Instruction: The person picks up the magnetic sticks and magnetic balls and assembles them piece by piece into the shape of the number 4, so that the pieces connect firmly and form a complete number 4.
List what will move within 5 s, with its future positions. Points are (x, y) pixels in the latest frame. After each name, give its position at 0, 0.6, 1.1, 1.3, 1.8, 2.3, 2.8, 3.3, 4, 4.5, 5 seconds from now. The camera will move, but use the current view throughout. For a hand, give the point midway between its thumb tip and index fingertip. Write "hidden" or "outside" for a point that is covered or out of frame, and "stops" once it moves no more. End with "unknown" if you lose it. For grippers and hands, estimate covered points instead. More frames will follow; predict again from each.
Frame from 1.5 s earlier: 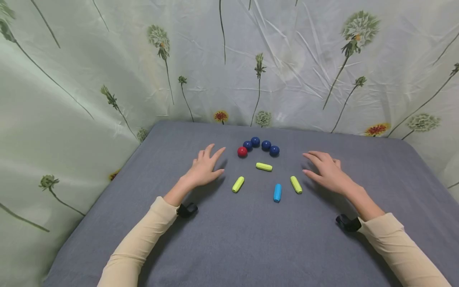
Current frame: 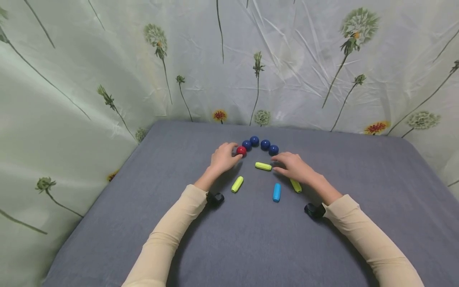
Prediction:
red magnetic ball: (242, 151) (241, 151) (243, 153) (244, 156) (246, 161) stops
left hand: (238, 151) (241, 151) (242, 153) (243, 156) (246, 162) (248, 164) stops
right hand: (271, 165) (263, 167) (261, 168) (262, 168) (259, 166) (258, 165) (257, 165) (260, 164) (274, 151) (272, 149) (270, 148)

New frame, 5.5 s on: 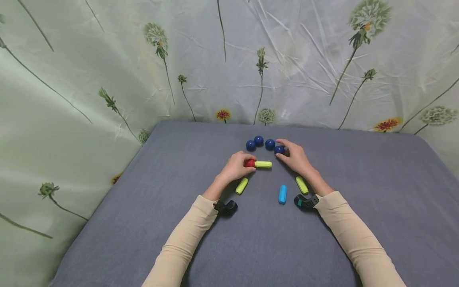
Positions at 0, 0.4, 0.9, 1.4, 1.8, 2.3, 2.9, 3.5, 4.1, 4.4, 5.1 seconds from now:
dark blue magnetic ball: (280, 150) (283, 151) (286, 154) (284, 156) (283, 159) (280, 162) (278, 164) (276, 164) (274, 164) (274, 164) (274, 171)
right hand: (275, 148) (279, 152) (284, 154) (281, 156) (281, 160) (277, 164) (274, 165) (273, 165) (272, 165) (272, 165) (272, 172)

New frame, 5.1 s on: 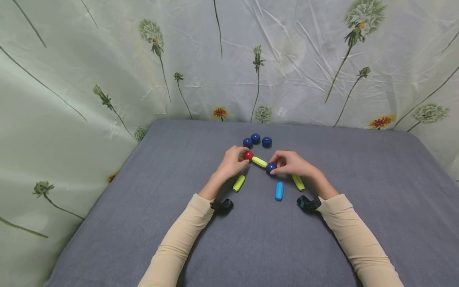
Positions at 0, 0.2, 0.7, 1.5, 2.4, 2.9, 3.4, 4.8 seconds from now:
dark blue magnetic ball: (271, 168) (270, 170) (267, 173) (260, 177) (258, 178) stops
light blue magnetic stick: (279, 191) (279, 191) (279, 191) (279, 191) (279, 191) (278, 191) (275, 185) (270, 178)
left hand: (247, 156) (250, 156) (254, 158) stops
right hand: (269, 170) (268, 171) (265, 175) (262, 178) (276, 190) (275, 194) (273, 189) (268, 182)

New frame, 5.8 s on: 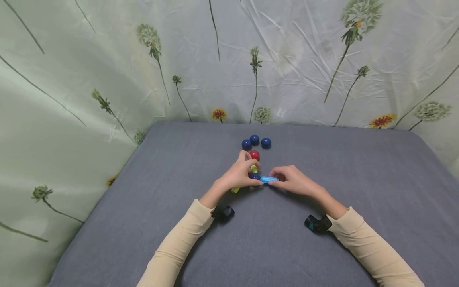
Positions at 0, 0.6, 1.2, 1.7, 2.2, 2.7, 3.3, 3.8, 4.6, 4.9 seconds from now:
dark blue magnetic ball: (266, 143) (266, 143) (266, 143) (266, 143) (266, 143) (266, 143) (264, 144) (268, 147) (276, 155) (280, 157)
right hand: (267, 183) (267, 183) (267, 179) (272, 166) (274, 149) (271, 144) (264, 147) (266, 150) (270, 157) (275, 158)

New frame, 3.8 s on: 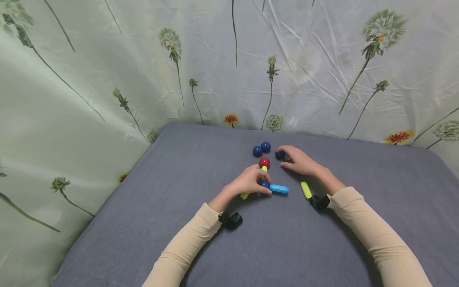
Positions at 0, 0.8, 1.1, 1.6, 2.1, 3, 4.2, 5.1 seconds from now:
dark blue magnetic ball: (280, 155) (288, 163) (292, 165) (295, 171) (294, 176) (292, 185) stops
right hand: (278, 158) (282, 165) (288, 166) (289, 172) (288, 179) (286, 189) stops

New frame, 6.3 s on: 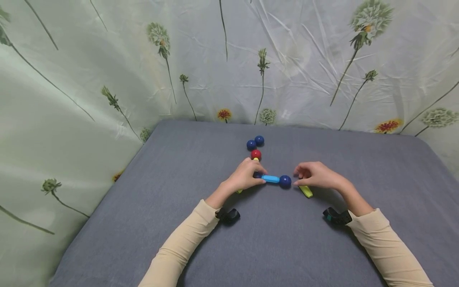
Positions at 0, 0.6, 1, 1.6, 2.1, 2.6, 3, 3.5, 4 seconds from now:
yellow-green magnetic stick: (306, 190) (305, 188) (306, 187) (303, 178) (297, 170) (293, 165) (288, 165) stops
right hand: (293, 181) (301, 188) (301, 187) (298, 176) (294, 167) (291, 160) (286, 160) stops

